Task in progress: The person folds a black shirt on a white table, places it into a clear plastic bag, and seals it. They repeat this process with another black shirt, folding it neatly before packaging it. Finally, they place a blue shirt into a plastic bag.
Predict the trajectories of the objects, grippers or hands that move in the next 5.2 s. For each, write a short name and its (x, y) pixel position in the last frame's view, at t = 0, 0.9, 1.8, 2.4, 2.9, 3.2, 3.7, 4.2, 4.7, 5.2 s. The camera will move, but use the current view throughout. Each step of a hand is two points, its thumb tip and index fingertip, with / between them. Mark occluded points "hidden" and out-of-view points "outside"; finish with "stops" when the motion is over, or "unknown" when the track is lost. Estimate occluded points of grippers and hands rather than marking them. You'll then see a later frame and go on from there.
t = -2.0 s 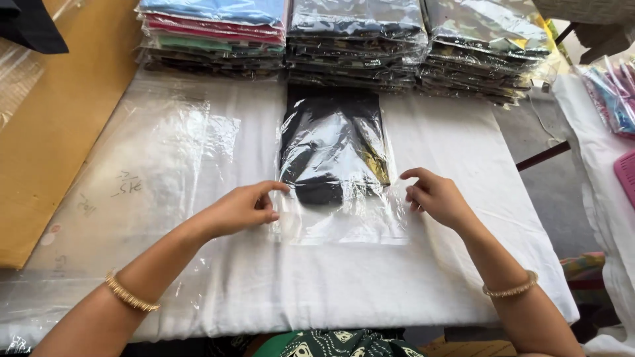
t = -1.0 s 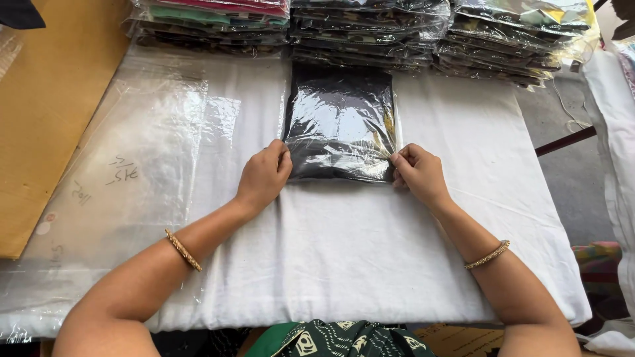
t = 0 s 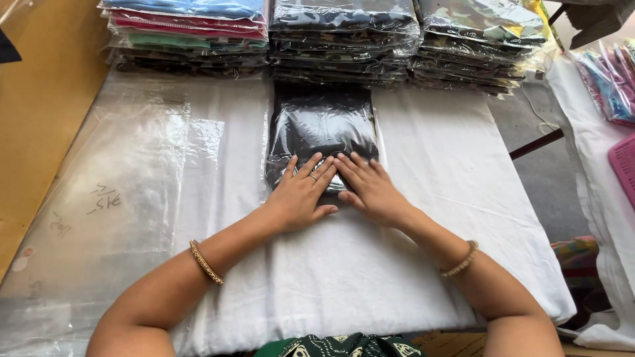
black shirt in clear plastic bag: (323, 141) (322, 138) (322, 166) (319, 173) (320, 175) (319, 173) (323, 150) (338, 77) (307, 156) (306, 149)
left hand: (335, 212)/(336, 166) (283, 171)/(294, 160) (305, 71)/(292, 71) (283, 103)/(268, 102) (320, 132)/(306, 103) (313, 128)/(297, 102) (281, 104)/(271, 78) (288, 63)/(271, 36) (237, 190)/(258, 172) (305, 145)/(301, 99)
right hand: (346, 190)/(345, 159) (350, 197)/(350, 162) (383, 113)/(381, 111) (368, 105)/(371, 98) (332, 126)/(337, 104) (334, 125)/(340, 106) (384, 105)/(389, 89) (417, 64)/(440, 52) (367, 205)/(357, 175) (328, 200)/(328, 163)

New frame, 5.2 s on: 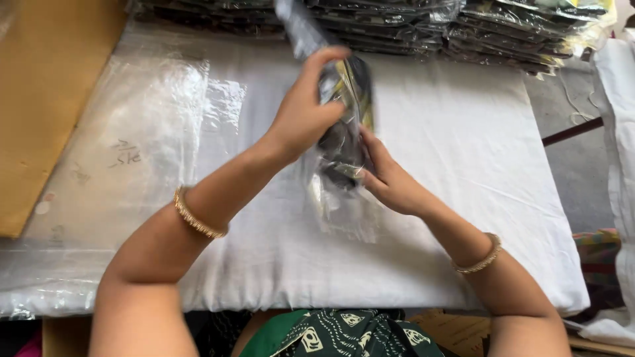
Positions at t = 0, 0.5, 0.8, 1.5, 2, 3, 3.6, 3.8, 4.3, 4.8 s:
black shirt in clear plastic bag: (337, 114) (331, 112) (321, 112) (324, 103) (331, 95) (323, 96) (336, 101) (334, 102) (337, 105) (338, 105)
left hand: (339, 108)/(341, 57) (372, 133)/(368, 109) (325, 233)/(358, 203) (333, 161)/(350, 142) (330, 152)/(348, 133) (329, 177)/(340, 137) (327, 177)/(341, 150) (327, 175)/(331, 165) (319, 157)/(320, 149) (330, 149)/(324, 145)
right hand: (355, 170)/(356, 131) (399, 317)/(369, 310) outside/(442, 356) (372, 188)/(366, 160) (322, 136)/(321, 129) (287, 150)/(282, 121) (360, 171)/(344, 147) (362, 181)/(351, 160) (365, 164)/(369, 156) (367, 163)/(367, 154)

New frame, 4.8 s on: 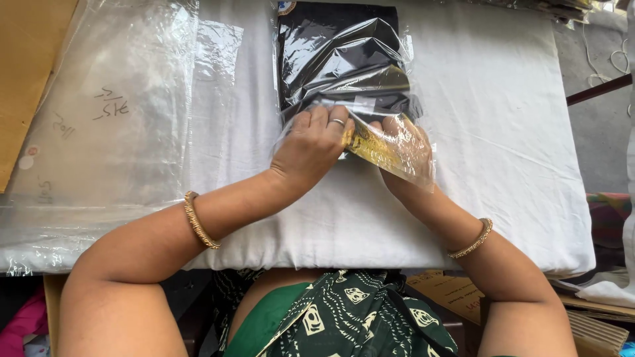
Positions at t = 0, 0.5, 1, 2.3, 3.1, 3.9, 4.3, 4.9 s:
black shirt in clear plastic bag: (345, 77) (344, 86) (346, 76) (354, 90) (343, 92) (387, 126) (382, 128) (351, 102)
left hand: (335, 127)/(328, 122) (347, 211)/(355, 197) (388, 129)/(418, 101) (307, 224)/(338, 185) (314, 127)/(296, 104) (432, 226)/(473, 198) (348, 73)/(334, 36) (295, 166)/(322, 136)
right hand: (374, 144)/(375, 134) (375, 158)/(370, 133) (360, 165)/(354, 150) (396, 293)/(367, 248) (374, 144)/(369, 107) (485, 91)/(463, 97) (437, 104)/(456, 72) (417, 171)/(395, 153)

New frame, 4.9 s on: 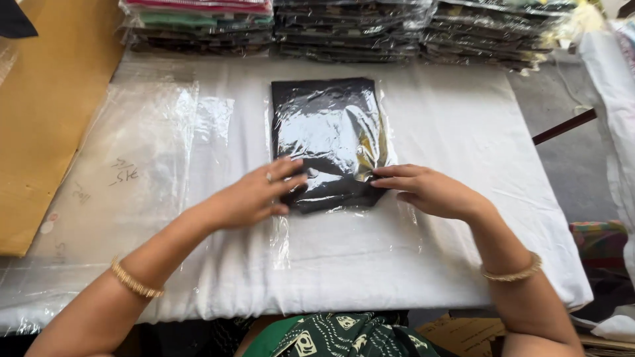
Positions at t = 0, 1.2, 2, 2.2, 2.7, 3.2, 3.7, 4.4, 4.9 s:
black shirt in clear plastic bag: (328, 145) (331, 124) (335, 130) (335, 129) (338, 127) (376, 58) (342, 158) (334, 150) (338, 194)
blue shirt in clear plastic bag: outside outside outside outside outside outside outside outside (325, 129)
left hand: (284, 206)/(306, 176) (272, 167)/(275, 172) (326, 193)/(343, 169) (328, 194)/(343, 164) (328, 182)/(345, 163) (313, 88)/(319, 80) (289, 150)/(297, 149) (294, 145)/(296, 136) (284, 142)/(285, 135)
right hand: (397, 200)/(375, 185) (393, 174)/(389, 173) (390, 164)/(393, 173) (404, 163)/(410, 146) (363, 180)/(355, 150) (480, 110)/(479, 72) (346, 98)/(345, 72) outside (397, 186)/(386, 175)

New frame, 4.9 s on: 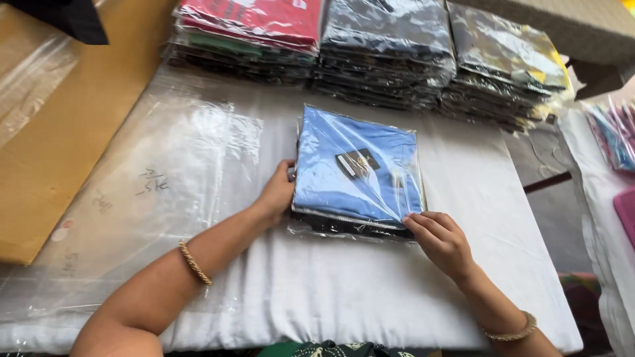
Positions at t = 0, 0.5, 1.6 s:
black shirt in clear plastic bag: (349, 226) (358, 235) (309, 52)
blue shirt in clear plastic bag: (357, 167) (363, 177) outside
left hand: (303, 170)/(302, 163) (315, 183)/(300, 144) outside
right hand: (414, 226)/(406, 215) (418, 210)/(416, 193) (386, 7)/outside

